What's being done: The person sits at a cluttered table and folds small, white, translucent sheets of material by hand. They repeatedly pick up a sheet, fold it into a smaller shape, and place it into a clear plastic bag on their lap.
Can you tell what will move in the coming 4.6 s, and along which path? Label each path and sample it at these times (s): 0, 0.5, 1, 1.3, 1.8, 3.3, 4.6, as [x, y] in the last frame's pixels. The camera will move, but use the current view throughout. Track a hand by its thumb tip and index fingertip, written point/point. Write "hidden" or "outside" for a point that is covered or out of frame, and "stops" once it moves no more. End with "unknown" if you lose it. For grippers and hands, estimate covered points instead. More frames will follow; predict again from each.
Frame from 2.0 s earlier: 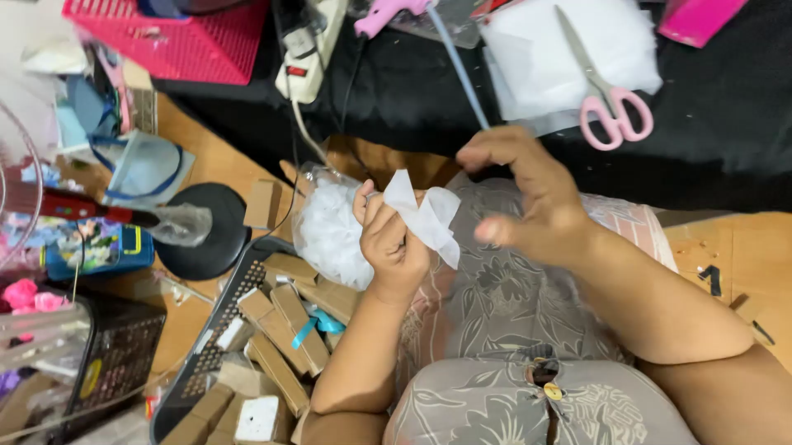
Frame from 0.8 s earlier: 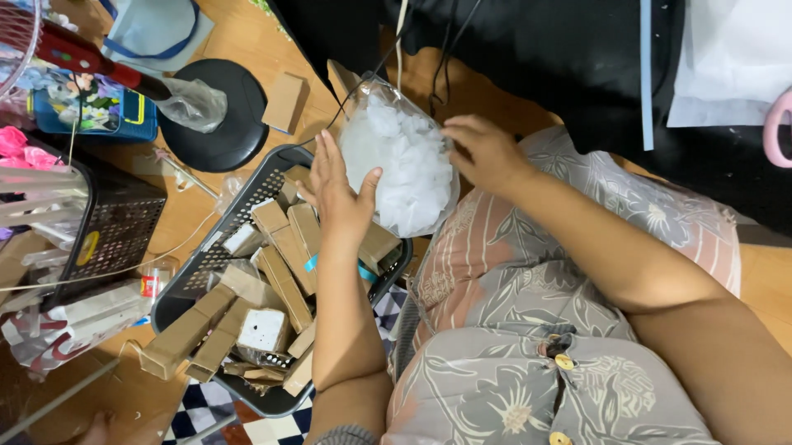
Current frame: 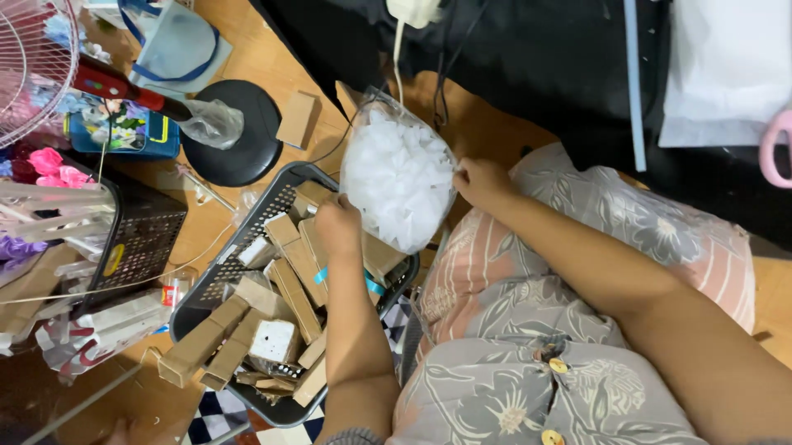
clear plastic bag of folded white pieces: [396, 176] [400, 167] [401, 170] [401, 169] [406, 170] [401, 152] [417, 174]
left hand: [344, 195]/[343, 202] [345, 190]/[345, 195] [344, 196]/[346, 195] [340, 201]/[344, 196] [345, 200]/[345, 194] [316, 139]/[332, 133] [352, 193]/[352, 188]
right hand: [457, 173]/[465, 178] [467, 162]/[471, 161] [471, 157]/[476, 159] [473, 156]/[480, 158] [478, 156]/[485, 157] [509, 120]/[519, 131] [487, 154]/[493, 151]

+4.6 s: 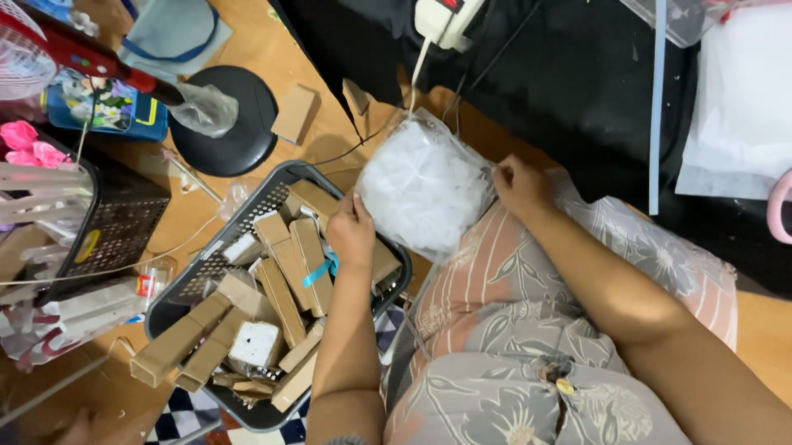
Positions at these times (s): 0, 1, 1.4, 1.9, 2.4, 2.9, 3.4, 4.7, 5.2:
left hand: [356, 198]/[356, 193] [350, 195]/[349, 192] [351, 200]/[350, 193] [347, 200]/[350, 202] [344, 201]/[344, 198] [350, 209]/[345, 198] [417, 159]/[402, 144] [455, 207]/[442, 168] [447, 208]/[435, 172]

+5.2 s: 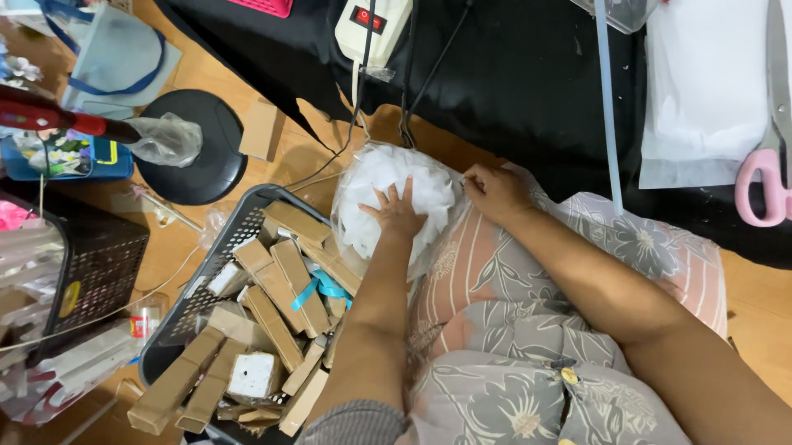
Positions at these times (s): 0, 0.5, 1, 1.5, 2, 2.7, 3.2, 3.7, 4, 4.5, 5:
clear plastic bag of folded white pieces: [400, 201] [406, 207] [397, 210] [402, 208] [397, 206] [413, 223] stops
white translucent sheet: hidden hidden hidden hidden hidden hidden [779, 74] [759, 68] [765, 77] outside [773, 326]
left hand: [426, 215]/[409, 179] [392, 200]/[394, 197] [324, 224]/[316, 225] [325, 219]/[323, 217] [320, 216]/[316, 215] [373, 203]/[339, 187] [612, 259]/[615, 236] [613, 282]/[622, 259] [649, 296]/[663, 273] [681, 273]/[657, 191] [723, 272]/[739, 222]
right hand: [465, 181]/[465, 175] [466, 179]/[469, 174] [464, 180]/[468, 175] [471, 175]/[476, 172] [472, 175]/[475, 168] [509, 272]/[511, 267] [753, 151]/[791, 106] [732, 106]/[756, 103] [772, 98]/[790, 100] [759, 288]/[748, 272] [751, 382]/[740, 376]

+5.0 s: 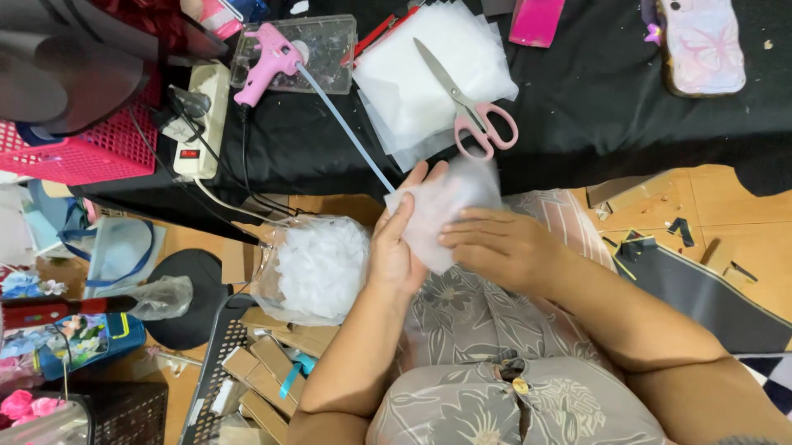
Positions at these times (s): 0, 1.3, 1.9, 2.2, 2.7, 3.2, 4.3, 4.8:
white translucent sheet: [443, 213] [449, 216] [451, 206] [452, 204] [454, 203] [461, 204] [469, 209] [472, 207]
left hand: [410, 195]/[422, 163] [398, 216]/[424, 180] [460, 224]/[447, 201] [438, 209]/[434, 198] [435, 208]/[435, 203] [456, 212]/[443, 204] [456, 212]/[456, 203] [456, 215]/[454, 204]
right hand: [454, 255]/[454, 255] [470, 219]/[481, 214] [477, 211]/[504, 182] [482, 220]/[510, 170] [457, 229]/[463, 203] [459, 225]/[469, 210] [469, 224]/[489, 187] [472, 225]/[474, 213]

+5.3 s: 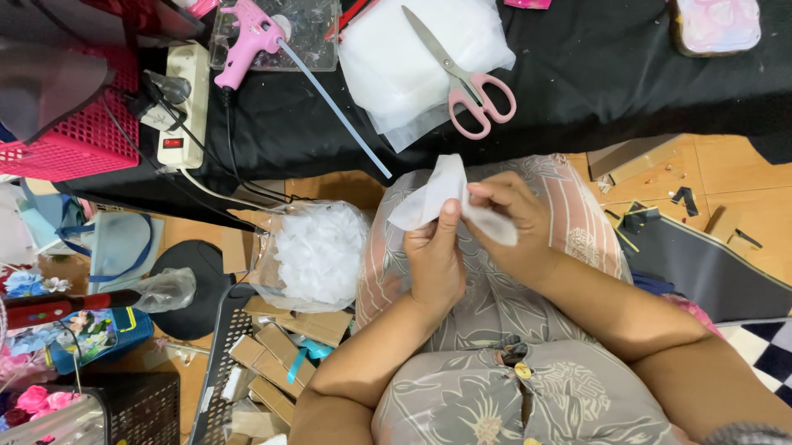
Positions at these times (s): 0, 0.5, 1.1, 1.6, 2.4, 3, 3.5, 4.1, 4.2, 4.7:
white translucent sheet: [449, 198] [465, 204] [451, 200] [463, 199] [479, 212] [486, 216] [498, 241] [491, 216] [492, 213] [491, 225]
left hand: [452, 200]/[446, 183] [456, 204]/[447, 187] [456, 211]/[443, 190] [475, 217]/[462, 196] [486, 225]/[448, 192] [484, 230]/[432, 179] [495, 248]/[483, 238] [487, 229]/[481, 225] [490, 224]/[484, 224] [481, 227]/[477, 226]
right hand: [461, 213]/[470, 186] [471, 208]/[480, 185] [465, 220]/[474, 207] [475, 221]/[490, 220] [477, 228]/[496, 216] [486, 221]/[495, 215] [490, 240]/[498, 233] [488, 221]/[505, 218] [486, 217]/[502, 218] [486, 219]/[494, 225]

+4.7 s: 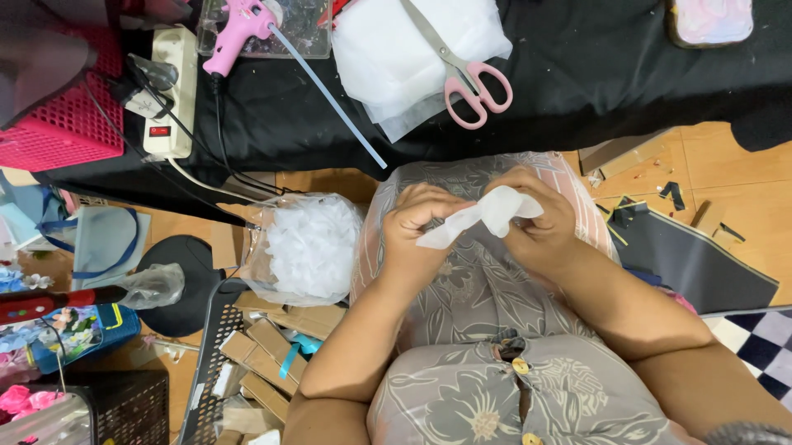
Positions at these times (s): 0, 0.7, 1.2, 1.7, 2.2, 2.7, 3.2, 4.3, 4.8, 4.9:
white translucent sheet: [486, 211] [482, 189] [480, 185] [478, 187] [487, 198] [482, 205] [504, 208] [511, 255] [463, 179] [456, 173]
left hand: [476, 214]/[472, 212] [486, 197]/[473, 188] [478, 202]/[467, 204] [479, 204]/[463, 203] [489, 204]/[480, 203] [489, 200]/[477, 194] [503, 224]/[485, 211] [492, 245]/[496, 243] [483, 200]/[475, 191] [481, 193]/[470, 182]
right hand: [481, 205]/[489, 211] [475, 191]/[486, 203] [486, 188]/[486, 197] [480, 203]/[486, 204] [483, 195]/[499, 199] [494, 199]/[492, 201] [501, 219]/[517, 216] [503, 242]/[505, 223] [487, 210]/[526, 169] [497, 211]/[587, 166]

